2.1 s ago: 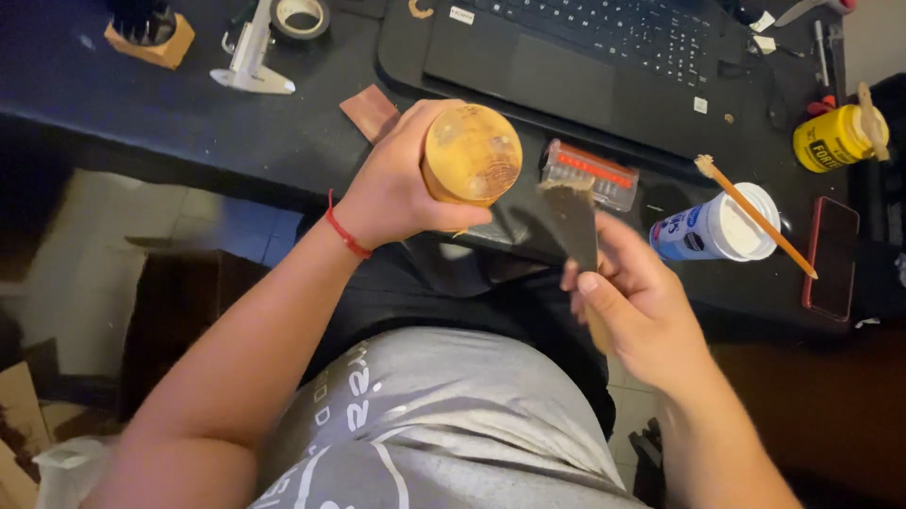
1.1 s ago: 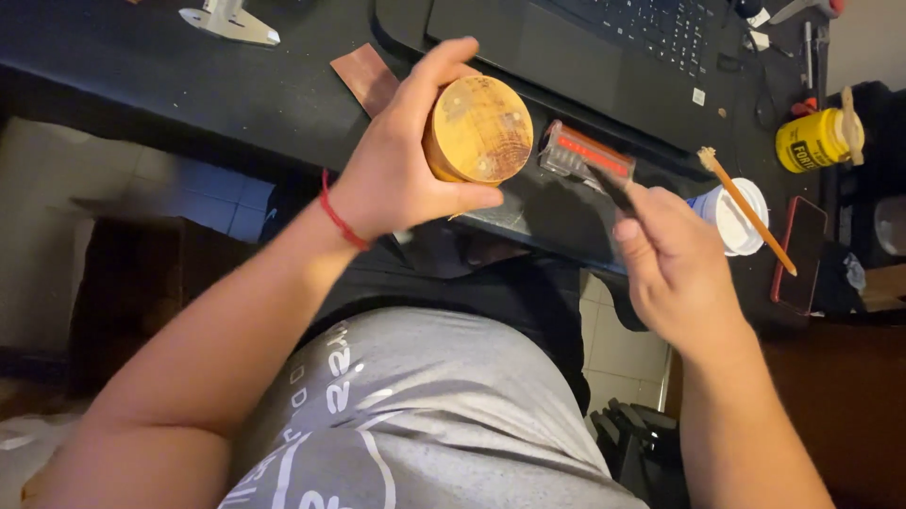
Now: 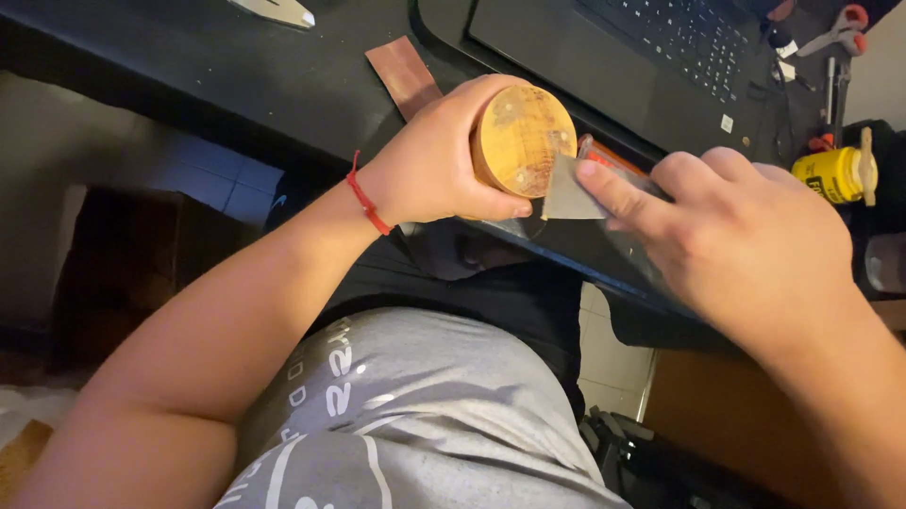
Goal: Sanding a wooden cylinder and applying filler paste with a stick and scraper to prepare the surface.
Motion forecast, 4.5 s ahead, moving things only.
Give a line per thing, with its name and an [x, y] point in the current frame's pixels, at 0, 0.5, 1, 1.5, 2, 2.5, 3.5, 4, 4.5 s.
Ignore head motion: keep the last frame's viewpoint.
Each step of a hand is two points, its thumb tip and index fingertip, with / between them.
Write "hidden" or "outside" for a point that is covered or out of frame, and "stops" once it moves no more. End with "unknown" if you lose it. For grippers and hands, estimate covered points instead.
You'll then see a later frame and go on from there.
metal scraper with wooden handle: [587, 192] [556, 181] [559, 197] [613, 166] [637, 201] [615, 236] [689, 168] [602, 200] [588, 200]
right hand: [620, 215]/[580, 171] [584, 225]/[557, 164] [588, 240]/[566, 177] [640, 213]/[620, 144] [656, 198]/[630, 234] [635, 245]/[591, 249] [692, 208]/[672, 156] [648, 240]/[614, 189] [654, 233]/[603, 185]

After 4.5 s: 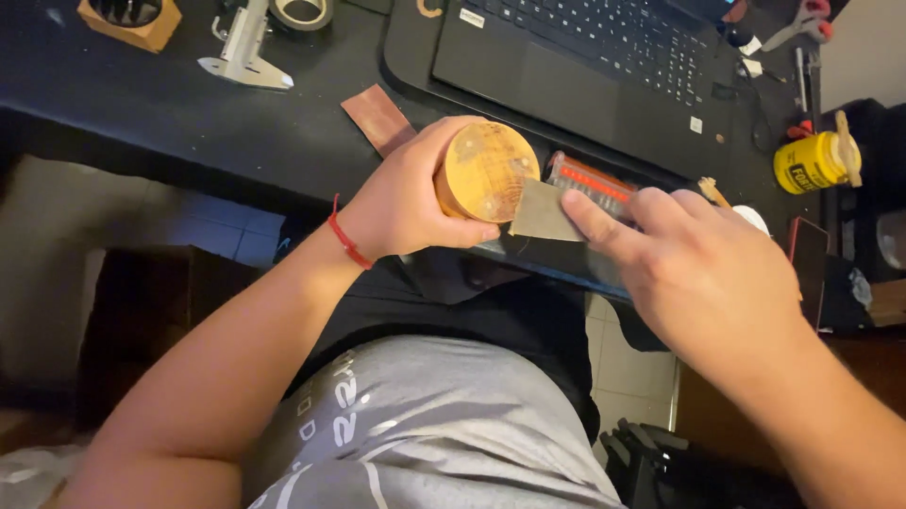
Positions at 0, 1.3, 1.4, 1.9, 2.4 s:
metal scraper with wooden handle: [558, 213] [561, 153] [557, 151] [560, 150] [572, 151]
right hand: [623, 238]/[569, 198] [594, 196]/[580, 139] [593, 188]/[580, 139] [600, 176]/[586, 130] [609, 175]/[598, 129]

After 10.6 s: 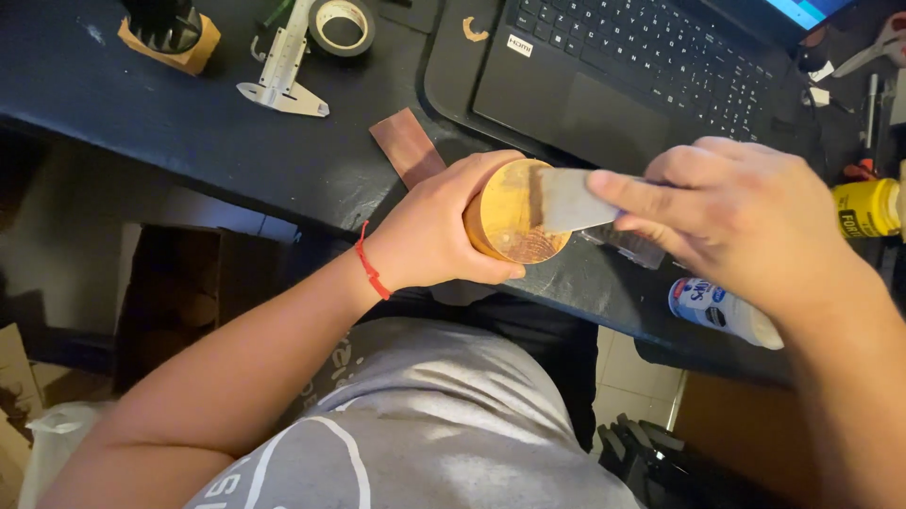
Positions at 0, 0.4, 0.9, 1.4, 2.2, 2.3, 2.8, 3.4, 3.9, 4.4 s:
metal scraper with wooden handle: [583, 199] [538, 224] [624, 235] [604, 222] [617, 218] [617, 215] [614, 215] [616, 217] [610, 230] [628, 289]
left hand: [516, 271]/[529, 164] [520, 272]/[528, 162] [495, 208]/[539, 147] [552, 164]/[533, 181] [527, 253]/[561, 196] [518, 279]/[546, 188] [503, 308]/[526, 235] [522, 280]/[537, 169] [541, 269]/[543, 163] [544, 282]/[537, 184]
right hand: [617, 226]/[591, 182] [576, 239]/[545, 200] [597, 287]/[592, 278] [541, 254]/[571, 185] [545, 259]/[579, 184] [545, 259]/[578, 183] [546, 261]/[578, 185] [548, 265]/[574, 182] [547, 279]/[580, 188] [603, 317]/[582, 263]

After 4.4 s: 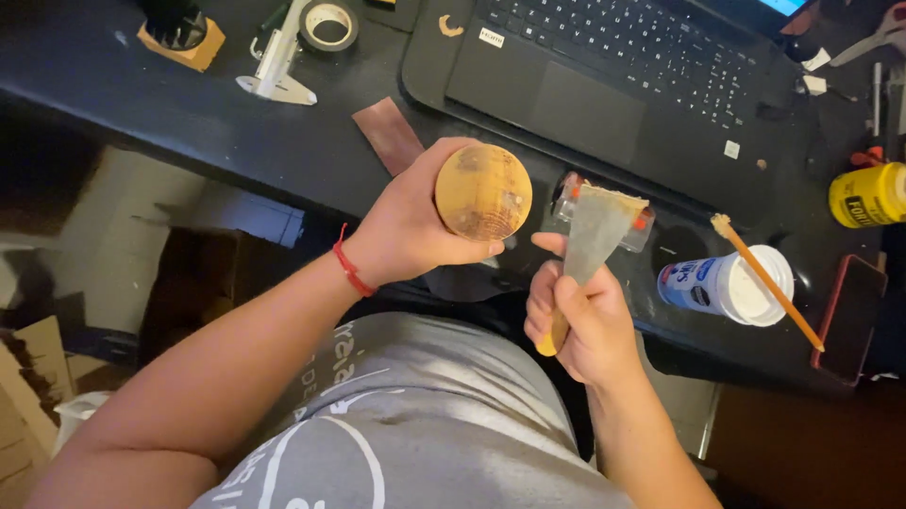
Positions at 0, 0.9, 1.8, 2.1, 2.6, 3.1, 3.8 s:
turned wooden cylinder cup: [483, 194] [400, 219] outside outside outside stops
metal scraper with wooden handle: [586, 254] [589, 213] [574, 212] [576, 209] [577, 208] [570, 210] [558, 220]
left hand: [498, 243]/[489, 150] [422, 286]/[359, 116] outside [31, 17]/outside [37, 67]/outside [241, 365]/[246, 365] [273, 327]/[273, 338]
right hand: [559, 279]/[545, 234] [538, 227]/[533, 200] [522, 230]/[520, 206] [524, 229]/[519, 210] [526, 231]/[520, 209] [518, 230]/[516, 206] [513, 244]/[505, 222]

